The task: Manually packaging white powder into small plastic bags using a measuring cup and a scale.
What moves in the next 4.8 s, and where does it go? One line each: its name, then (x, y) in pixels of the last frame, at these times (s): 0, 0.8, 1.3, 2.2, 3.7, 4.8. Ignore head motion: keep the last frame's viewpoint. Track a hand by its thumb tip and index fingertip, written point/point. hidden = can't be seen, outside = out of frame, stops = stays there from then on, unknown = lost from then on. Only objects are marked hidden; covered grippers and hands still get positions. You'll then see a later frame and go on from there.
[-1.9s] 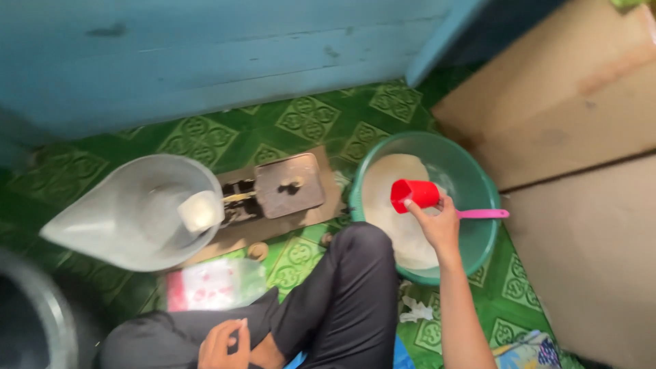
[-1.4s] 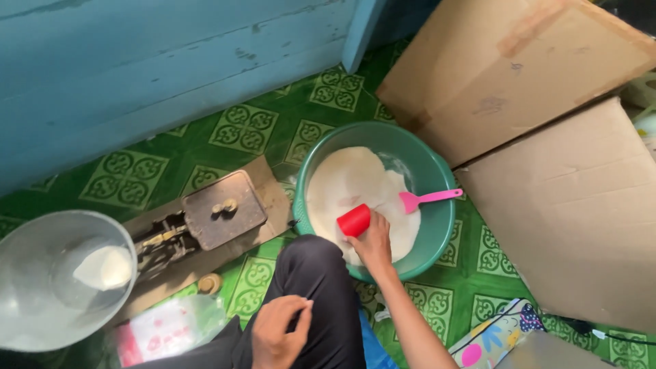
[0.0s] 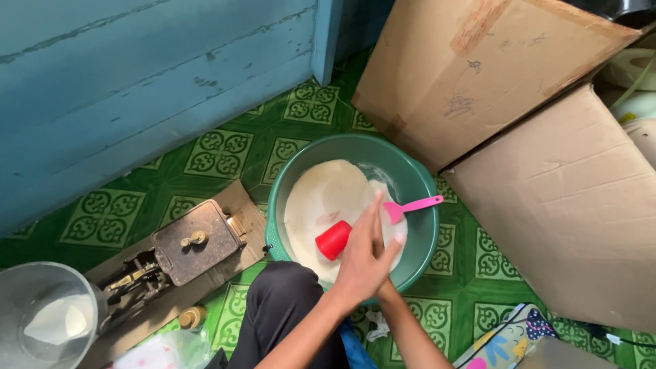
red plastic cup: (333, 240) (330, 234) (328, 219) (331, 207) (343, 220) (74, 301)
left hand: (402, 240)/(378, 195) (314, 278)/(301, 259) (309, 280)/(301, 264) (305, 276)/(300, 264) (304, 285)/(296, 268) outside
right hand: (391, 223)/(366, 215) (322, 252)/(351, 217) (328, 235)/(346, 200) (335, 220)/(344, 201) (362, 221)/(364, 207) (142, 271)/(170, 226)

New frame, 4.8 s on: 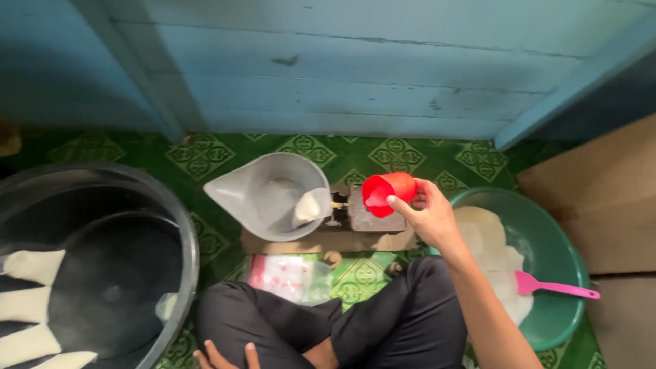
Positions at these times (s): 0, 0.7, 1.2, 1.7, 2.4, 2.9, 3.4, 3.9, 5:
red plastic cup: (388, 193) (337, 182) (331, 182) (327, 182) (325, 184) (327, 185) (337, 187) (329, 185) (336, 188)
right hand: (393, 202)/(408, 184) (329, 199)/(356, 169) (323, 201)/(351, 167) (320, 202)/(345, 167) (318, 203)/(343, 168) (322, 202)/(349, 173) (331, 201)/(359, 175) (323, 206)/(347, 173) (331, 205)/(358, 177)

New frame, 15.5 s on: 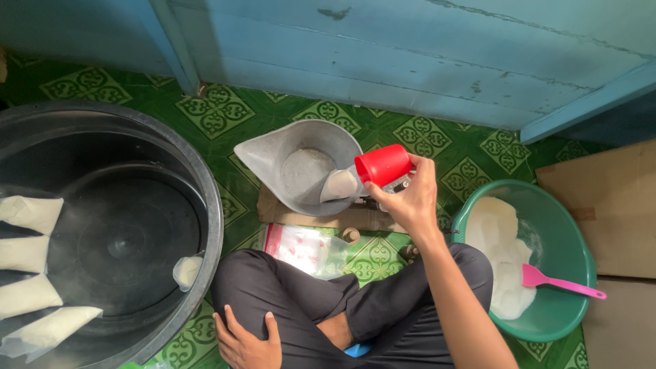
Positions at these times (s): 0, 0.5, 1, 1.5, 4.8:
red plastic cup: (383, 166) (387, 166) (380, 168) (380, 168) (507, 256)
right hand: (370, 185)/(408, 158) (374, 185)/(410, 155) (368, 191)/(404, 155) (367, 190)/(404, 155) (521, 260)/(558, 253)

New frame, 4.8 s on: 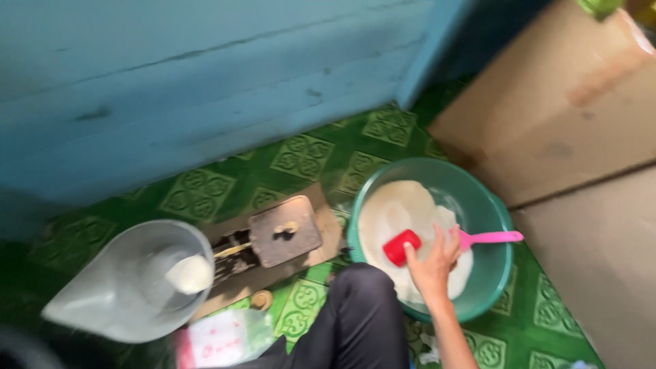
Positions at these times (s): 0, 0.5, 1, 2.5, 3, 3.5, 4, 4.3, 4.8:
small clear bag of white powder: (191, 274) (191, 274) (203, 262) (161, 348) (146, 334) (158, 286) (159, 277) (161, 269) (198, 261)
right hand: (404, 247)/(432, 225) (249, 262)/(252, 248) (199, 259)/(221, 262) outside (110, 343)/(144, 349) (121, 292)/(154, 292) (126, 286)/(156, 280) (156, 263)/(179, 268) (199, 251)/(212, 262)

